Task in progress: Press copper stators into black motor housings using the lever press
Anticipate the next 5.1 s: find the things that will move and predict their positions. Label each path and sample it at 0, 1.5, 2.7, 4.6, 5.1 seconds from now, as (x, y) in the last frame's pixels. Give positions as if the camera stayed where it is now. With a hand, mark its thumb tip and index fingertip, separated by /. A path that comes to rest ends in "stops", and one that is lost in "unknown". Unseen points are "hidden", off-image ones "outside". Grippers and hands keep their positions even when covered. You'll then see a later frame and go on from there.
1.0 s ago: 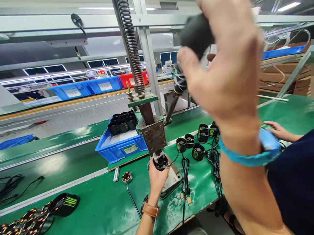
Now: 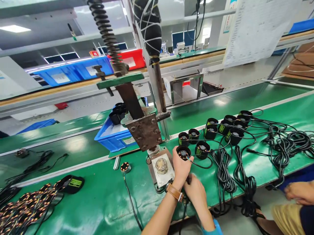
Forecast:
black motor housing with stator and cord: (183, 155) (190, 152) stops
black motor housing with stator and cord: hidden (62, 209) (113, 184) (160, 160) (159, 160)
left hand: (191, 159)/(181, 149) outside (126, 183)/(115, 171) (167, 163)/(155, 154) (166, 162)/(155, 154)
right hand: (186, 183)/(186, 181) (136, 184)/(142, 175) (149, 225)/(141, 223) unknown

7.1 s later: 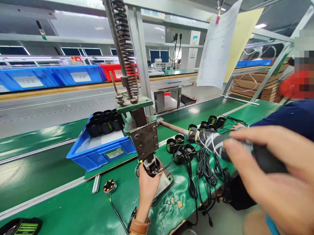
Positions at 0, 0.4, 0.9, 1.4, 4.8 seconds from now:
press lever with wrapped black handle: (221, 145) (155, 43) stops
black motor housing with stator and cord: (152, 168) (151, 167) (175, 169) (190, 170) (189, 166)
black motor housing with stator and cord: (25, 228) hidden hidden hidden (138, 187)
left hand: (160, 168)/(148, 161) (159, 168)/(146, 161) (184, 172)/(173, 161) (195, 175)/(186, 162) (138, 186)/(117, 176)
right hand: (234, 143)/(232, 128) (188, 163)/(196, 154) (200, 170)/(205, 165) (206, 169)/(211, 162) (198, 201)/(185, 215)

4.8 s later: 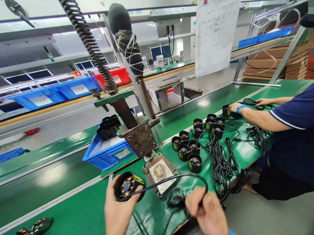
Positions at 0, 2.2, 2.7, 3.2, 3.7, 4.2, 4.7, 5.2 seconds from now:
press lever with wrapped black handle: (128, 47) hidden (206, 173) (205, 173) (205, 173) (204, 174) (218, 153) (131, 48)
black motor housing with stator and cord: (129, 187) (155, 165) (155, 164) (154, 165) (155, 163) (154, 164) (155, 163) (150, 174)
left hand: (140, 184)/(122, 175) (163, 167)/(154, 159) (162, 165)/(154, 157) (162, 165)/(154, 157) (163, 165)/(153, 158) (163, 165)/(153, 158) (162, 165)/(154, 158) (157, 175)/(145, 167)

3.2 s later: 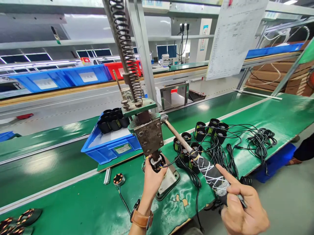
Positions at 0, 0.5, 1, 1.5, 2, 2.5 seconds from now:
press lever with wrapped black handle: (213, 176) (213, 176) (212, 177) (235, 157) (153, 37) (153, 37)
black motor housing with stator and cord: (156, 163) (157, 161) (156, 162) (157, 161) (151, 172) (165, 177)
left hand: (165, 164)/(156, 155) (165, 164)/(155, 155) (165, 164)/(155, 156) (165, 163)/(156, 156) (160, 173)/(147, 164) (181, 182)/(162, 164)
right hand: (229, 187)/(225, 190) (228, 189)/(225, 190) (228, 189)/(225, 189) (272, 163)/(256, 154) (187, 168)/(182, 166) (202, 184)/(201, 180)

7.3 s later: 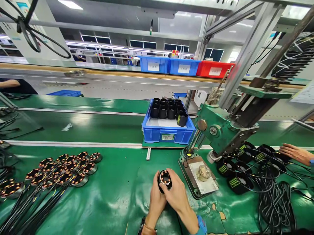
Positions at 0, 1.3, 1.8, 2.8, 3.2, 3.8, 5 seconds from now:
copper stator with black cord: (165, 178) hidden (173, 181) stops
black motor housing: (164, 183) hidden (175, 181) stops
black motor housing: (182, 118) (181, 112) (169, 131) (140, 179) stops
copper stator with black cord: hidden hidden hidden (47, 175) (37, 189) outside (108, 182)
left hand: (166, 184)/(159, 172) (183, 118)/(182, 117) (142, 182)/(145, 176) outside outside outside outside

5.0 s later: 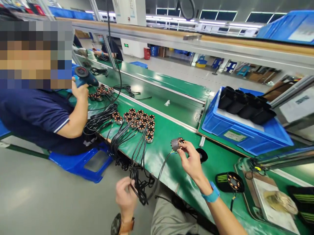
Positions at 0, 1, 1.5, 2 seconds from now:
black motor housing: (201, 155) (201, 155) (201, 155) (198, 162)
copper stator with black cord: (178, 144) (212, 158) (203, 154) (201, 159)
left hand: (130, 180)/(123, 185) (146, 188)/(135, 189) (189, 155)/(187, 163) (196, 170)/(199, 155)
right hand: (180, 151)/(179, 149) (207, 163)/(207, 162) (201, 158)/(200, 157) (204, 164)/(200, 156)

